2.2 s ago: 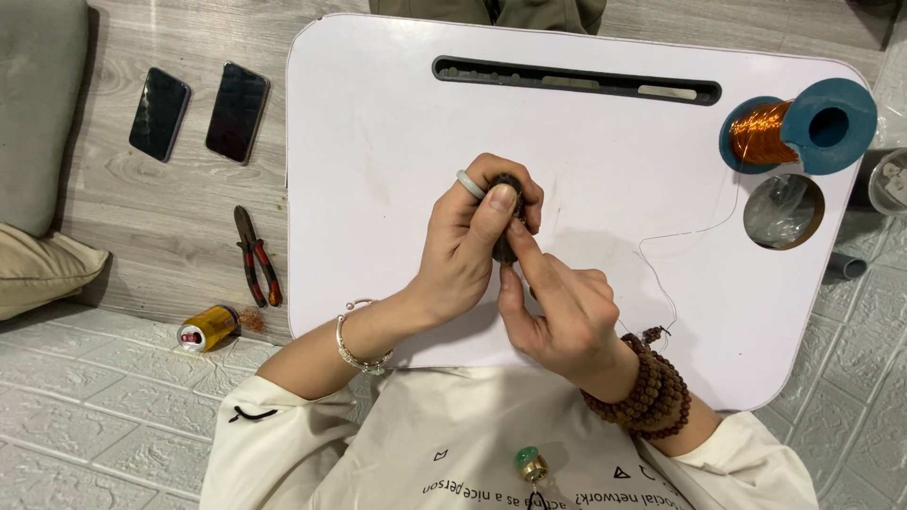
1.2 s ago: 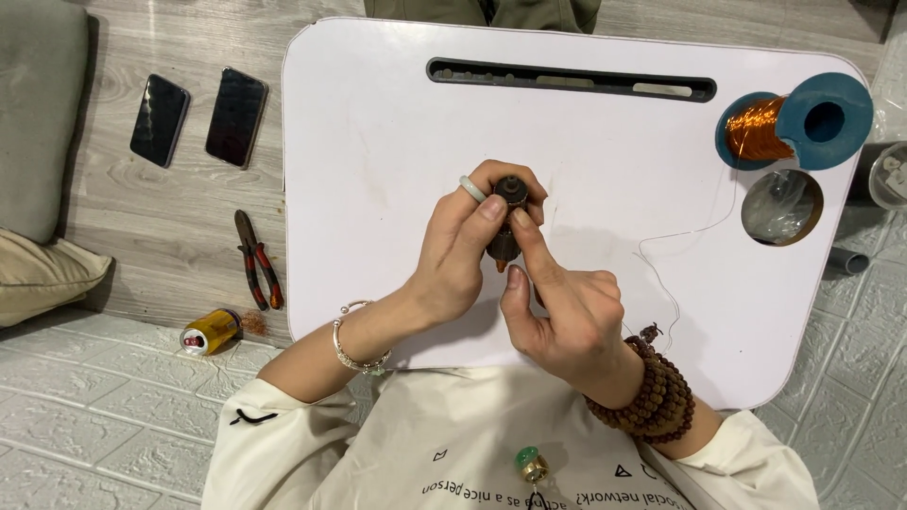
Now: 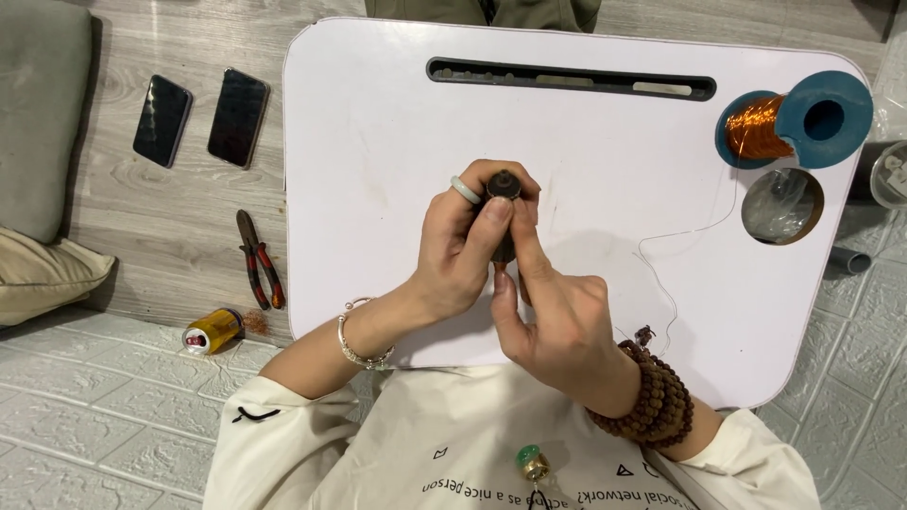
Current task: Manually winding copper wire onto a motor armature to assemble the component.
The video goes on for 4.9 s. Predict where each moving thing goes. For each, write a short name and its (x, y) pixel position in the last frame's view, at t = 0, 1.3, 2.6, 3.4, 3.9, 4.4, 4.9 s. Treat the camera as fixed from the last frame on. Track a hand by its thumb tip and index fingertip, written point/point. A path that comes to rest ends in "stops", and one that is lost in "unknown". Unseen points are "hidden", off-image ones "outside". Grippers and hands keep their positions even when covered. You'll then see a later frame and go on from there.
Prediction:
dark motor armature: (503, 221) (520, 188) (549, 179) (557, 182) (568, 201) (588, 201) (588, 198)
thin copper wire strand: (639, 246) (612, 228) (616, 195) (635, 185) (654, 184) (616, 225) (655, 194)
left hand: (503, 200)/(538, 191) (495, 131)/(535, 129) (502, 127)/(532, 104) (496, 112)/(543, 95) (512, 102)/(579, 102) (618, 123)/(651, 126) (614, 112)/(658, 126)
right hand: (510, 266)/(515, 197) (538, 258)/(530, 251) (559, 230)/(560, 223) (555, 235)/(557, 230) (602, 211)/(598, 183) (616, 241)/(605, 242) (599, 233)/(605, 241)

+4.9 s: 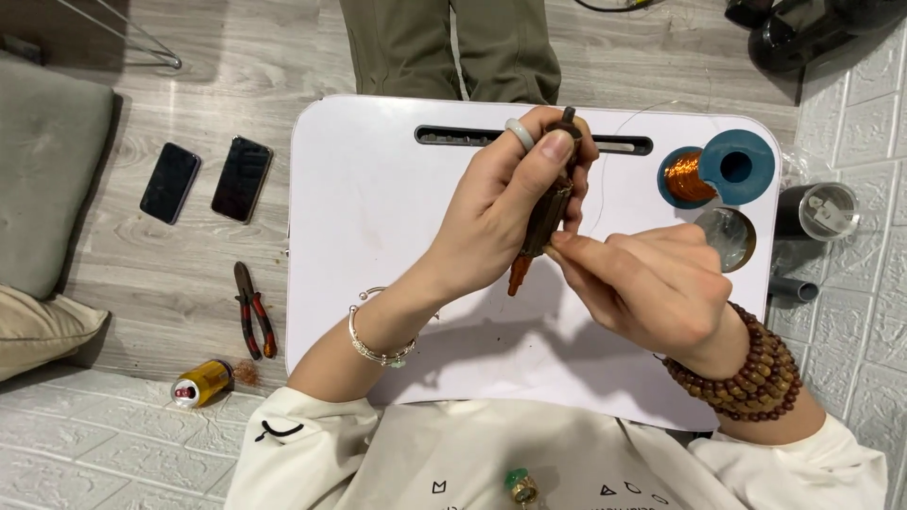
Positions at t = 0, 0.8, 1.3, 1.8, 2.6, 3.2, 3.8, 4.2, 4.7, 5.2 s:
dark motor armature: (547, 205) (556, 206) (554, 209) (560, 201) (561, 207) (561, 210) (572, 217) (574, 216) (564, 226) (558, 233)
thin copper wire strand: (599, 205) (629, 182) (641, 175) (639, 190) (640, 200) (639, 201) (646, 195) (695, 106) (696, 116) (715, 129)
left hand: (559, 139)/(593, 151) (571, 156)/(618, 130) (552, 176)/(616, 150) (570, 199)/(612, 185) (574, 203)/(596, 211) (565, 222)/(595, 218) (571, 203)/(631, 150) (581, 210)/(636, 172) (575, 243)/(610, 207) (569, 246)/(603, 225)
right hand: (560, 240)/(564, 244) (574, 220)/(578, 216) (577, 218)/(583, 215) (573, 235)/(574, 229) (566, 249)/(570, 244) (565, 249)/(568, 248) (575, 246)/(581, 237) (604, 228)/(623, 221) (605, 236)/(625, 220) (604, 231)/(629, 214)

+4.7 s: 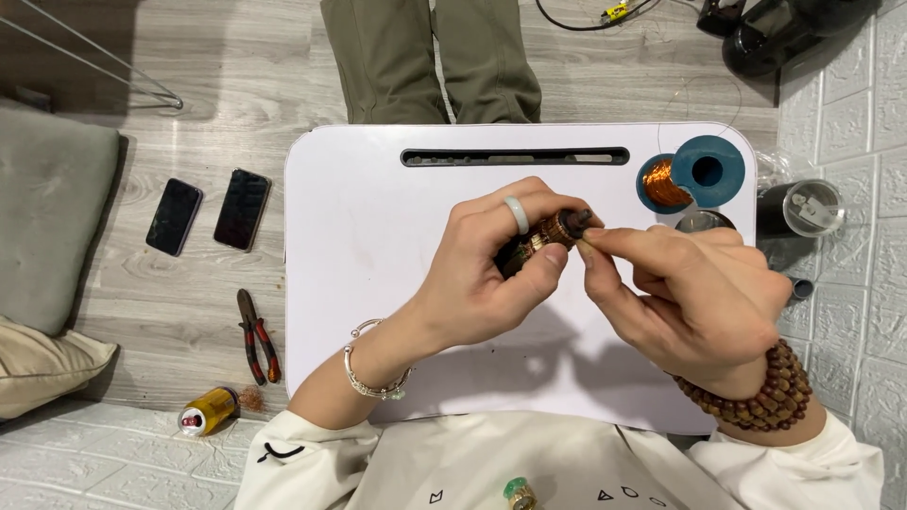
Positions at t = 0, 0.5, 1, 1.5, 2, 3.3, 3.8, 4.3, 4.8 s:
dark motor armature: (543, 242) (538, 249) (541, 248) (542, 246) (539, 250) (524, 247) (518, 244) (516, 242) (516, 236)
thin copper wire strand: (659, 135) (678, 146) (682, 180) (693, 191) (687, 203) (652, 255) (644, 248) (650, 255) (651, 256)
left hand: (554, 258)/(585, 223) (549, 262)/(579, 240) (555, 260)/(578, 252) (553, 257)/(577, 259) (545, 218)/(565, 242) (532, 217)/(562, 217) (529, 217)/(545, 226) (529, 210)/(552, 223) (522, 227)/(553, 216)
right hand: (585, 251)/(601, 234) (584, 246)/(604, 229) (587, 262)/(594, 251) (594, 249)/(580, 257) (584, 246)/(578, 237) (545, 269)/(544, 248) (541, 262)/(541, 243) (545, 260)/(539, 234) (536, 269)/(538, 235)

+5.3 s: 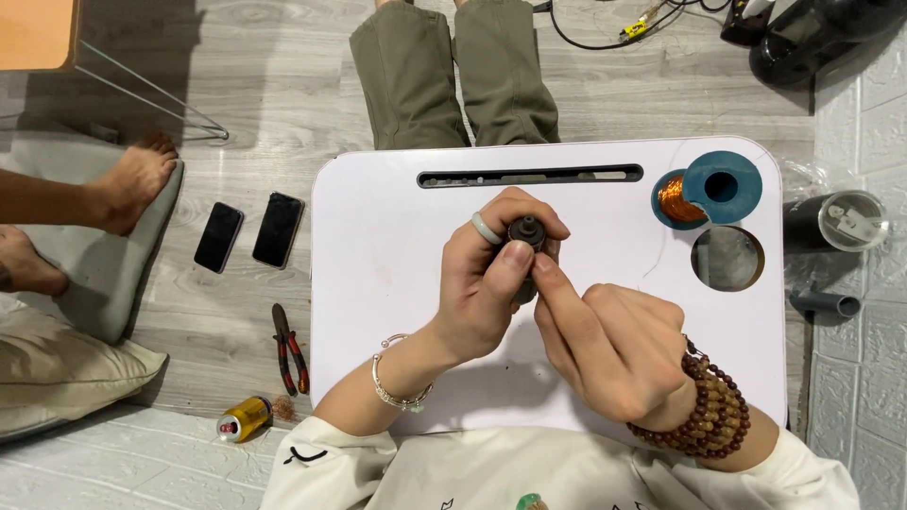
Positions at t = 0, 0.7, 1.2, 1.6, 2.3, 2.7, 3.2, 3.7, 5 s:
dark motor armature: (526, 255) (532, 258) (534, 261) (530, 263) (519, 251) (520, 248) (514, 241) (509, 252) (521, 236)
thin copper wire strand: (658, 261) (655, 240) (632, 229) (643, 236) (594, 231) (588, 238) (580, 239) hidden hidden
left hand: (528, 245)/(560, 234) (528, 253)/(557, 228) (528, 249)/(564, 231) (528, 255)/(564, 233) (525, 248)/(551, 223) (525, 248)/(556, 222) (518, 240)/(551, 228) (508, 228)/(541, 228) (531, 233)/(556, 229)
right hand: (555, 276)/(549, 259) (560, 269)/(563, 250) (546, 267)/(550, 260) (551, 277)/(546, 273) (528, 285)/(540, 254) (530, 285)/(543, 249) (523, 281)/(534, 241) (524, 279)/(521, 252) (561, 271)/(551, 241)

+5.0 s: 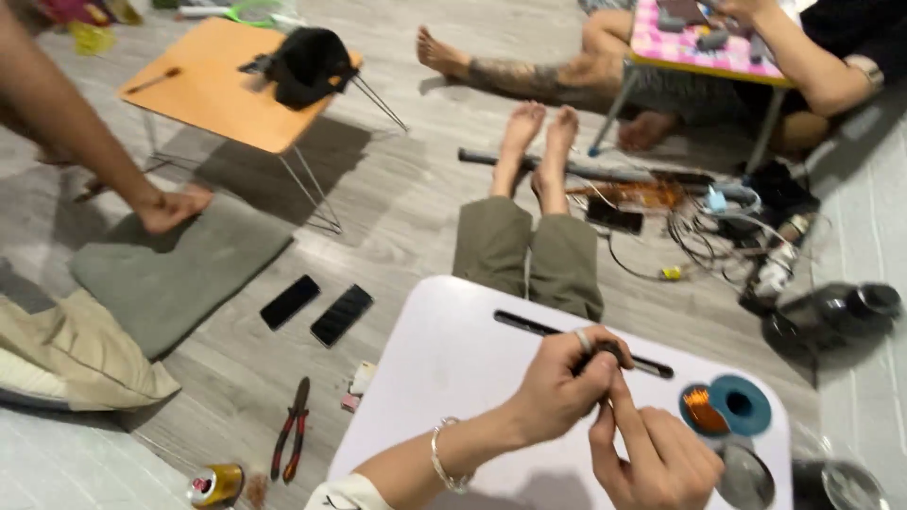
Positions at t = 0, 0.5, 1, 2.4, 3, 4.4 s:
dark motor armature: (598, 364) (591, 366) (600, 363) (624, 388) (624, 389) (614, 396)
left hand: (607, 364)/(626, 368) (602, 364)/(623, 366) (601, 355)/(643, 347) (632, 408)/(671, 375) (630, 398)/(668, 371) (623, 409)/(662, 390)
right hand: (616, 406)/(617, 378) (612, 410)/(612, 373) (616, 397)/(621, 362) (685, 375)/(692, 365) (692, 389)/(705, 377) (695, 399)/(699, 386)

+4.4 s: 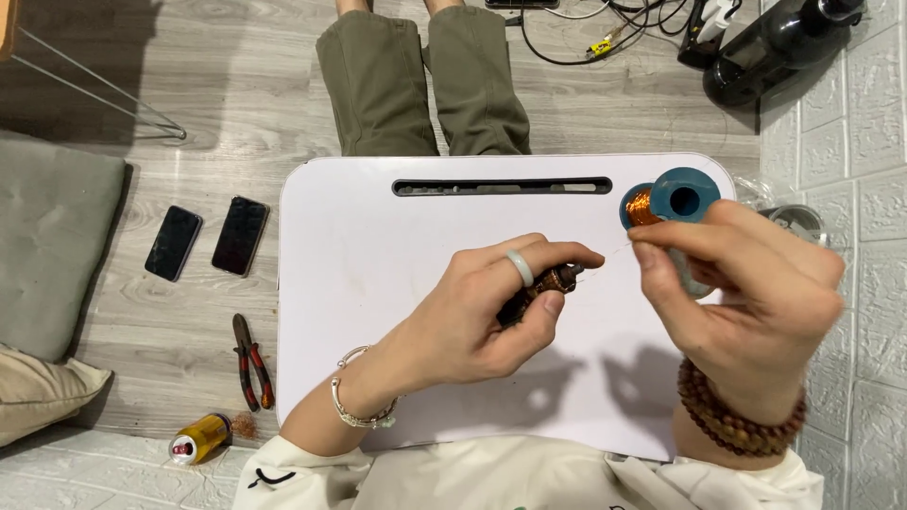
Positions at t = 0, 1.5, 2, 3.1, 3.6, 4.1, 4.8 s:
dark motor armature: (537, 290) (536, 282) (534, 284) (528, 288) (520, 286) (525, 283) (518, 272)
thin copper wire strand: (614, 254) (610, 294) (606, 297) (602, 253) (618, 257) (616, 263) (618, 272)
left hand: (551, 303)/(595, 264) (544, 303)/(573, 252) (545, 304)/(570, 266) (541, 303)/(562, 271) (541, 292)/(556, 273) (525, 259)/(551, 233) (522, 261)/(532, 235)
right hand: (640, 251)/(643, 235) (581, 291)/(594, 274) (576, 292)/(595, 272) (567, 314)/(580, 291) (566, 293)/(563, 298) (557, 284)/(555, 271) (533, 300)/(533, 274)

